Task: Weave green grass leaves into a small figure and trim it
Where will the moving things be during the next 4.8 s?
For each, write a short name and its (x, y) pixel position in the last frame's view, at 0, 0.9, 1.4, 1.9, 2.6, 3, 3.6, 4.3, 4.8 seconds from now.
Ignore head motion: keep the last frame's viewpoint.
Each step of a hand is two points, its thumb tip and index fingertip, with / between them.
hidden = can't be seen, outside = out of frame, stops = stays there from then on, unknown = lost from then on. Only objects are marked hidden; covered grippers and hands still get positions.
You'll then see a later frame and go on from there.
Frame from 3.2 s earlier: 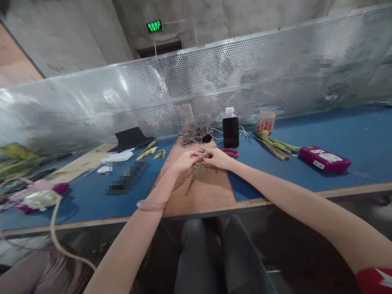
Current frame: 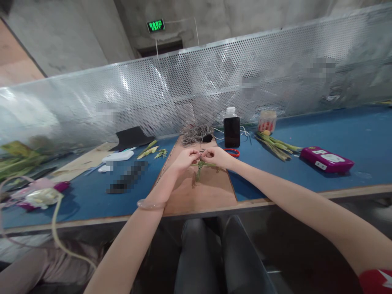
right hand: (202, 158)/(202, 160) (201, 157)/(201, 158) (202, 156)/(203, 156) (204, 156)/(207, 158) (205, 159)/(208, 158) (203, 158)/(206, 159) (204, 155)/(208, 157) (208, 153)/(209, 152) (210, 153)/(211, 152)

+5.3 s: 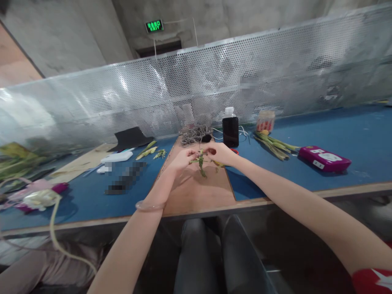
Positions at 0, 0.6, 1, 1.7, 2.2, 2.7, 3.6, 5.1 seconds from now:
right hand: (210, 154)/(204, 153) (209, 157)/(206, 158) (209, 157)/(208, 158) (209, 155)/(207, 156) (208, 154)/(207, 153) (208, 157)/(205, 156) (206, 162)/(208, 162) (203, 157)/(209, 158)

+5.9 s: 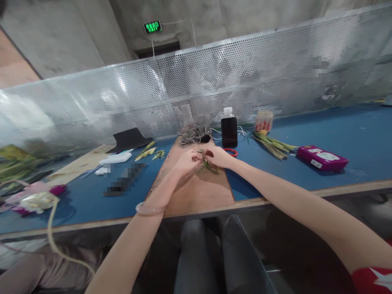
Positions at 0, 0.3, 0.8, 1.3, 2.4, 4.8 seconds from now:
left hand: (200, 161)/(201, 162) (201, 162)/(202, 164) (203, 166)/(203, 167) (201, 166)/(203, 168) (201, 168)/(201, 170) unknown
right hand: (207, 157)/(204, 157) (211, 159)/(200, 157) (206, 162)/(203, 164) (207, 162)/(204, 165) (212, 166)/(210, 167) (213, 165)/(213, 167)

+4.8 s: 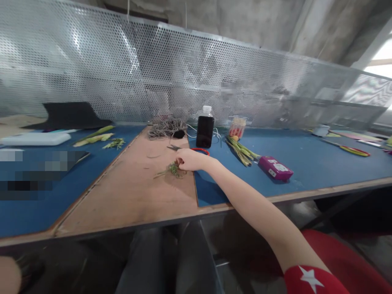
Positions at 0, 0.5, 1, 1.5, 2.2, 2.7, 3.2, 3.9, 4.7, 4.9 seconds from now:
woven green grass figure: (173, 170) (173, 169) (173, 168) (178, 158) stops
right hand: (182, 164)/(181, 166) (182, 164)/(182, 166) (181, 162)/(180, 164) (180, 150)/(176, 152) (179, 147)/(177, 148) (179, 148)/(177, 148) (182, 148)/(182, 149) (181, 152)/(178, 150) (181, 152)/(178, 155) (180, 154)/(179, 156)

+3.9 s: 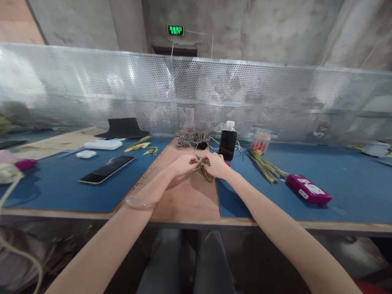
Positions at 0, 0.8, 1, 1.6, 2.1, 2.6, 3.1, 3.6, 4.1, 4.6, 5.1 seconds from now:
woven green grass figure: (203, 168) (203, 168) (203, 169) (202, 168) (201, 165) (202, 166) (201, 162) stops
left hand: (200, 165)/(199, 166) (200, 166)/(200, 168) (198, 168)/(199, 169) (198, 169)/(198, 170) (200, 157)/(199, 157) (200, 159)/(200, 158) (198, 155)/(196, 154) (196, 152)/(193, 152) (198, 154)/(193, 154) (200, 158)/(197, 157) (200, 159)/(198, 160)
right hand: (206, 164)/(203, 161) (206, 164)/(203, 166) (205, 166)/(204, 168) (204, 164)/(205, 167) (202, 160)/(201, 162) (204, 161)/(200, 164) (206, 156)/(203, 152) (200, 161)/(198, 162) (202, 158)/(200, 157) (202, 160)/(201, 161) (203, 161)/(201, 161)

